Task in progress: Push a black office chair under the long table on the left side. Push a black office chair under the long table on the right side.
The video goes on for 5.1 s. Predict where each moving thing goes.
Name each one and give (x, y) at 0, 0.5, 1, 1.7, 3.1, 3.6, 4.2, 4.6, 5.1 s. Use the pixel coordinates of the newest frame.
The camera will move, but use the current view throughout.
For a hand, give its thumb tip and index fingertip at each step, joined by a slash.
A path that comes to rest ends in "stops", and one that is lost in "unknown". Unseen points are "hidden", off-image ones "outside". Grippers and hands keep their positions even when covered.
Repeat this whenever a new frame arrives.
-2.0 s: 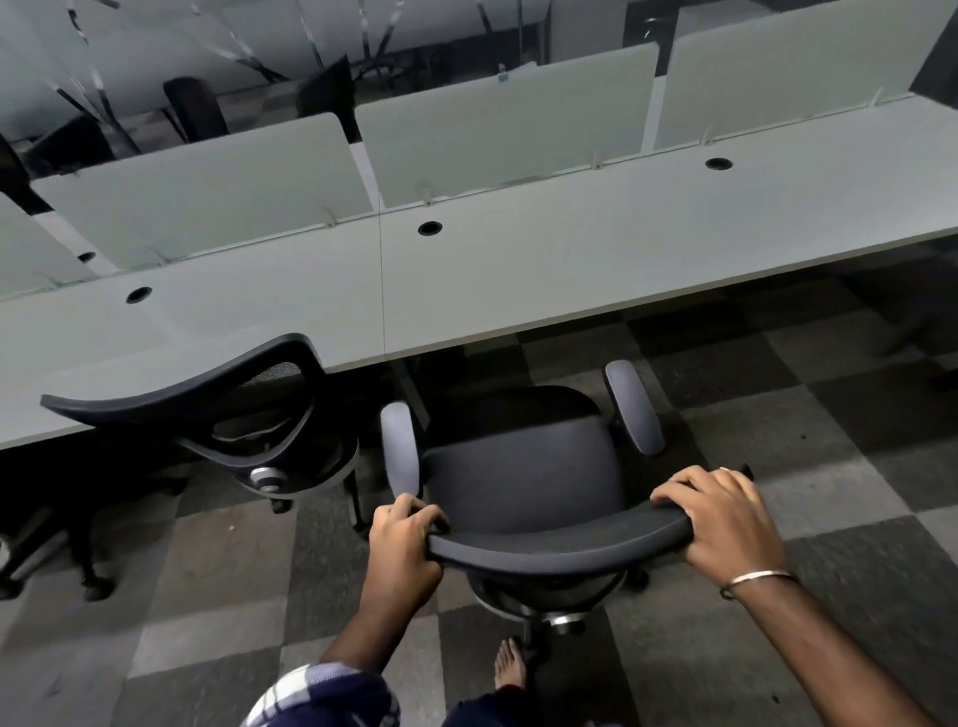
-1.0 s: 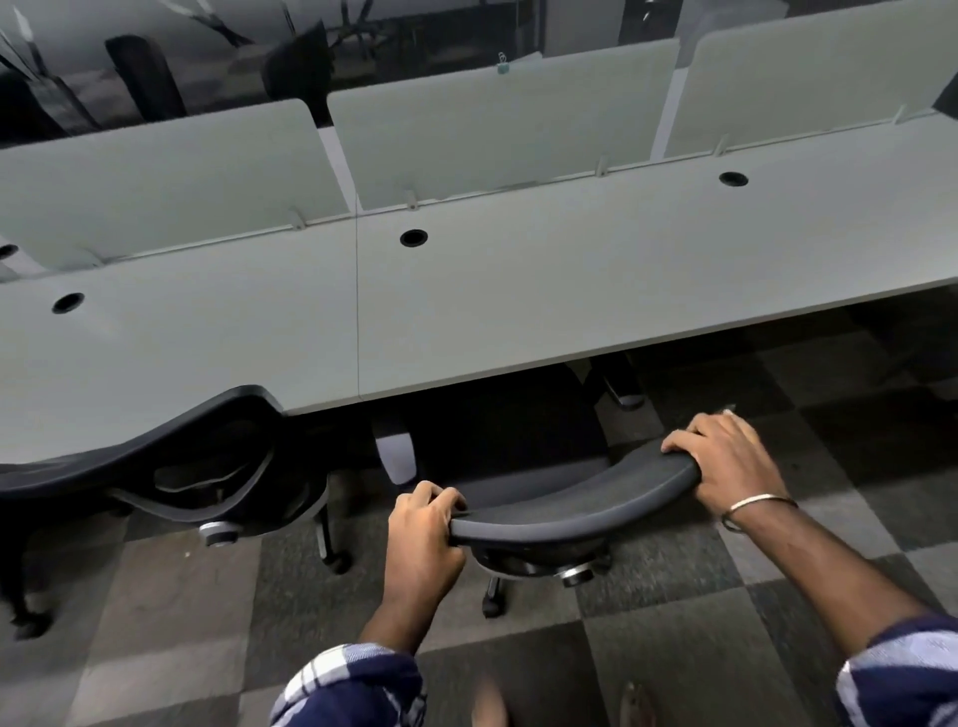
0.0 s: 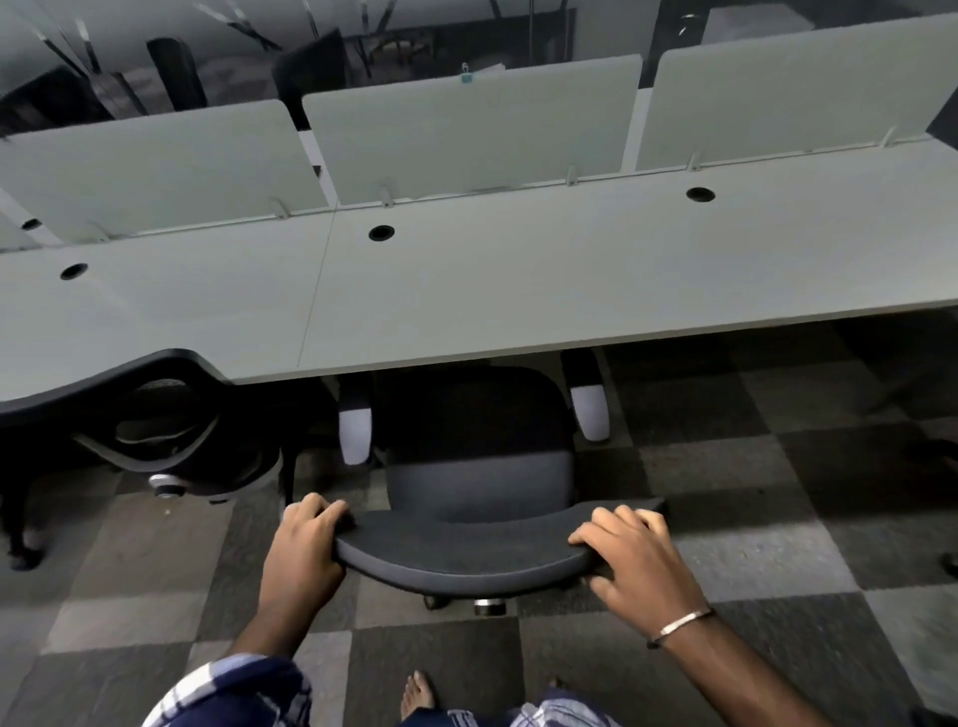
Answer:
black office chair: (479, 502) (494, 495) (494, 457) (489, 428) (459, 450) (461, 428) (447, 423) (410, 415) (410, 415)
left hand: (333, 558)/(348, 534) (341, 513)/(360, 480) (360, 429)/(378, 405) (352, 406)/(356, 384) (396, 448)/(390, 425) (385, 388)/(389, 367) (380, 394)/(379, 371) (438, 396)/(446, 342) (634, 473)/(656, 417)
right hand: (594, 597)/(578, 555) (605, 511)/(576, 485) (595, 437)/(575, 413) (573, 401)/(562, 373) (458, 450)/(469, 416) (457, 391)/(469, 356) (442, 388)/(451, 329) (488, 397)/(510, 344) (786, 577)/(863, 533)

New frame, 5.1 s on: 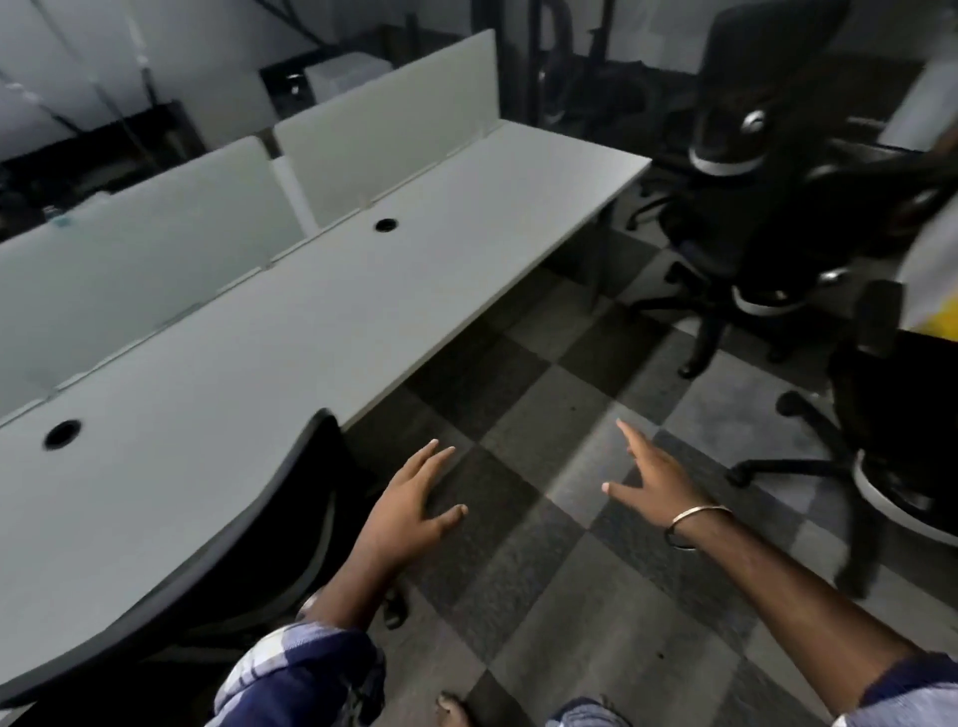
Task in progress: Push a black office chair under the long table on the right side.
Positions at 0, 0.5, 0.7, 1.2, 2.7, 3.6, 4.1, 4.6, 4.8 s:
black office chair: (901, 435) (901, 435) (901, 435) outside outside outside outside outside outside
left hand: (472, 504)/(459, 444) (724, 460)/(717, 409) (801, 448)/(805, 402) (904, 366)/(913, 334) outside outside outside outside outside
right hand: (613, 491)/(630, 422) outside outside outside outside outside outside outside outside

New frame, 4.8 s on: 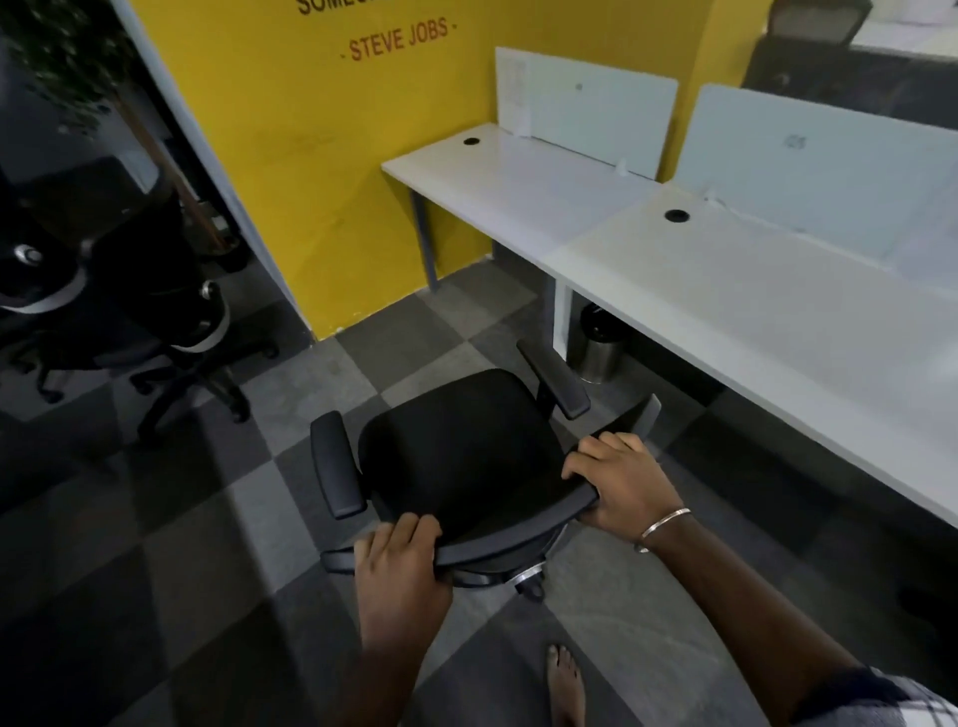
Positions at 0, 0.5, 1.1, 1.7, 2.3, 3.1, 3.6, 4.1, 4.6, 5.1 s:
black office chair: (467, 487) (531, 634) (616, 705) (568, 590) (605, 445) (659, 346) (634, 324) (605, 331) (608, 323) (627, 308)
left hand: (440, 577)/(439, 557) (441, 716)/(444, 699) outside/(450, 723) (428, 581)/(446, 554) (516, 427)/(525, 416) (564, 324)/(583, 316) (575, 326)/(588, 313) (552, 339)/(571, 322) (557, 327)/(576, 312) (570, 328)/(599, 296)
right hand: (572, 514)/(572, 486) (625, 686)/(623, 643) outside (579, 680)/(630, 682) (641, 460)/(684, 510) (673, 350)/(698, 387) (696, 335)/(712, 374) (682, 349)/(682, 393) (697, 350)/(687, 375) (659, 310)/(653, 314)

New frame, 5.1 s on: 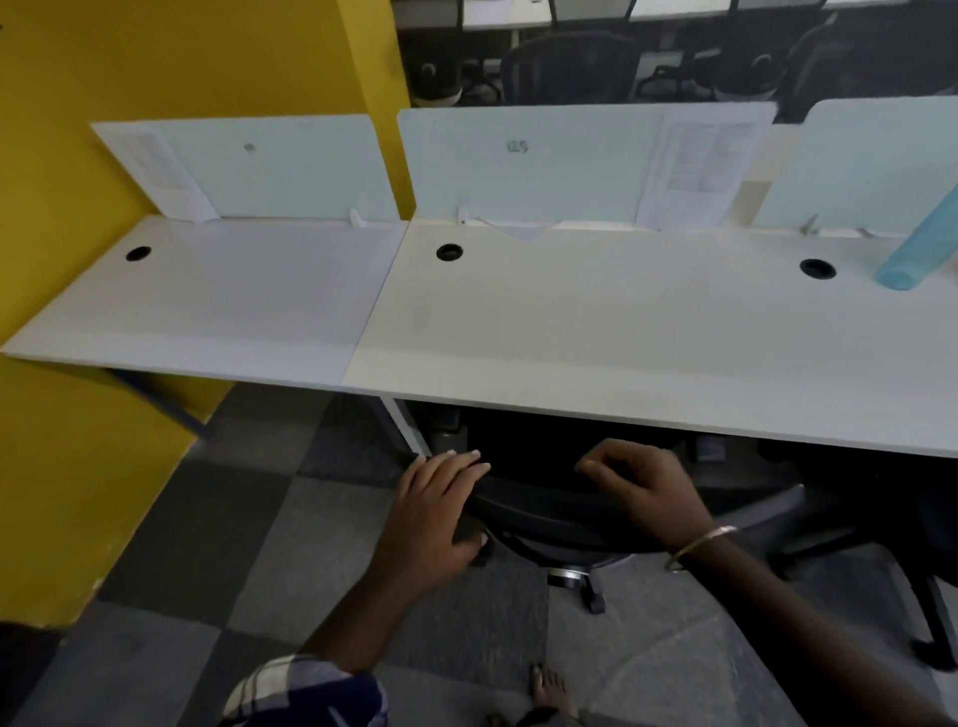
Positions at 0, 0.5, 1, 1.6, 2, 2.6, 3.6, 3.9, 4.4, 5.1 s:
black office chair: (561, 502) (498, 538) stops
left hand: (483, 534)/(487, 466) (242, 633)/(194, 584) outside outside outside outside outside outside outside outside
right hand: (584, 465)/(584, 478) (267, 514)/(268, 524) outside outside outside outside outside outside outside outside

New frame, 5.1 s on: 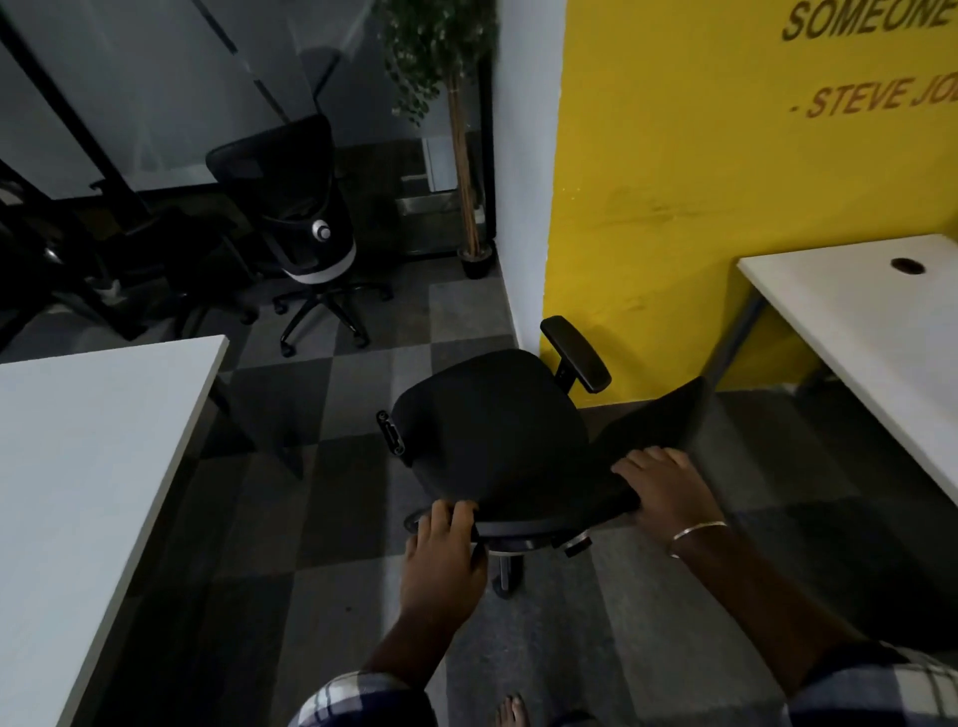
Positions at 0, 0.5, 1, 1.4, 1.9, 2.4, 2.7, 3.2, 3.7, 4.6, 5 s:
black office chair missing an armrest pad: (516, 457) (573, 533) (659, 685) outside outside outside (700, 663) (670, 563) (610, 536) (549, 473) (555, 466)
left hand: (486, 549)/(476, 517) (516, 661)/(494, 631) outside outside outside outside outside outside/(732, 698) (512, 632)/(535, 583) (400, 400)/(408, 378) (438, 357)/(428, 343)
right hand: (622, 508)/(609, 471) (683, 671)/(679, 622) outside outside outside outside outside outside/(846, 685) (640, 680)/(654, 647) (397, 453)/(430, 404) (400, 459)/(430, 387)

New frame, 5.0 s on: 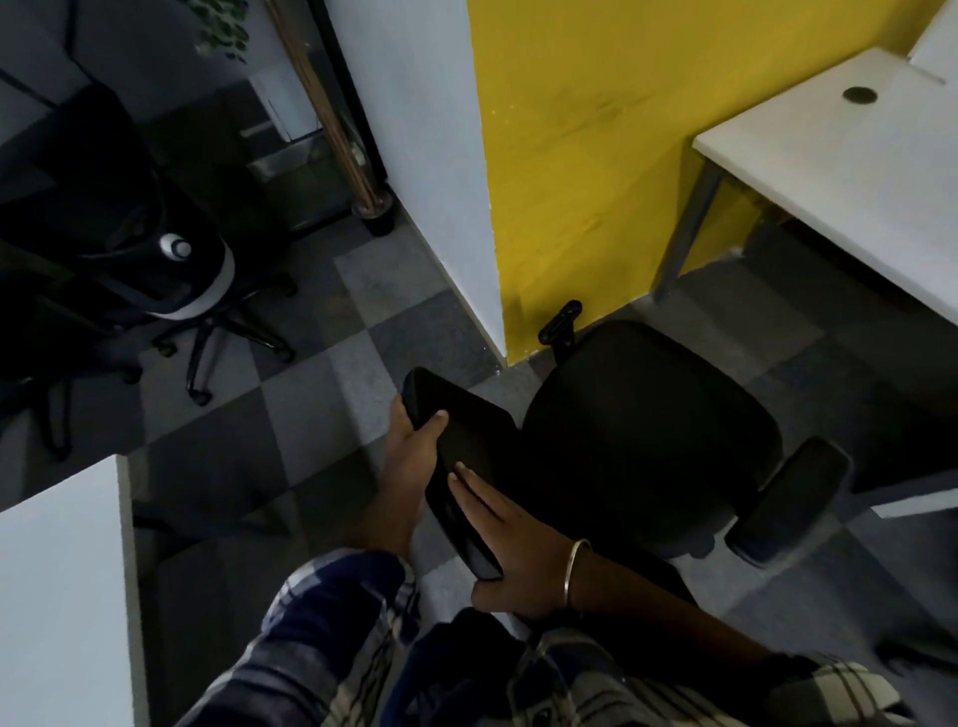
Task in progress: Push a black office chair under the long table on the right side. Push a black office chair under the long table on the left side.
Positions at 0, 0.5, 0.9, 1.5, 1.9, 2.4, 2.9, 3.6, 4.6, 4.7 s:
black office chair missing an armrest pad: (606, 465) (584, 450) (593, 445) (666, 400) (758, 347) (844, 283) (873, 225) (854, 250) (848, 278) (848, 278)
left hand: (443, 411)/(416, 390) (450, 389)/(420, 366) (488, 383)/(482, 343) (582, 340)/(590, 349) (670, 280)/(670, 292) (790, 196)/(779, 217) (848, 125)/(837, 144) (839, 176)/(784, 201) (702, 257)/(698, 229) (649, 259)/(643, 234)
right hand: (466, 587)/(459, 468) (477, 567)/(471, 455) (583, 529)/(606, 539) (755, 493)/(730, 527) (843, 412)/(826, 445) outside/(950, 337) outside outside (717, 284)/(767, 241) (670, 297)/(716, 241)

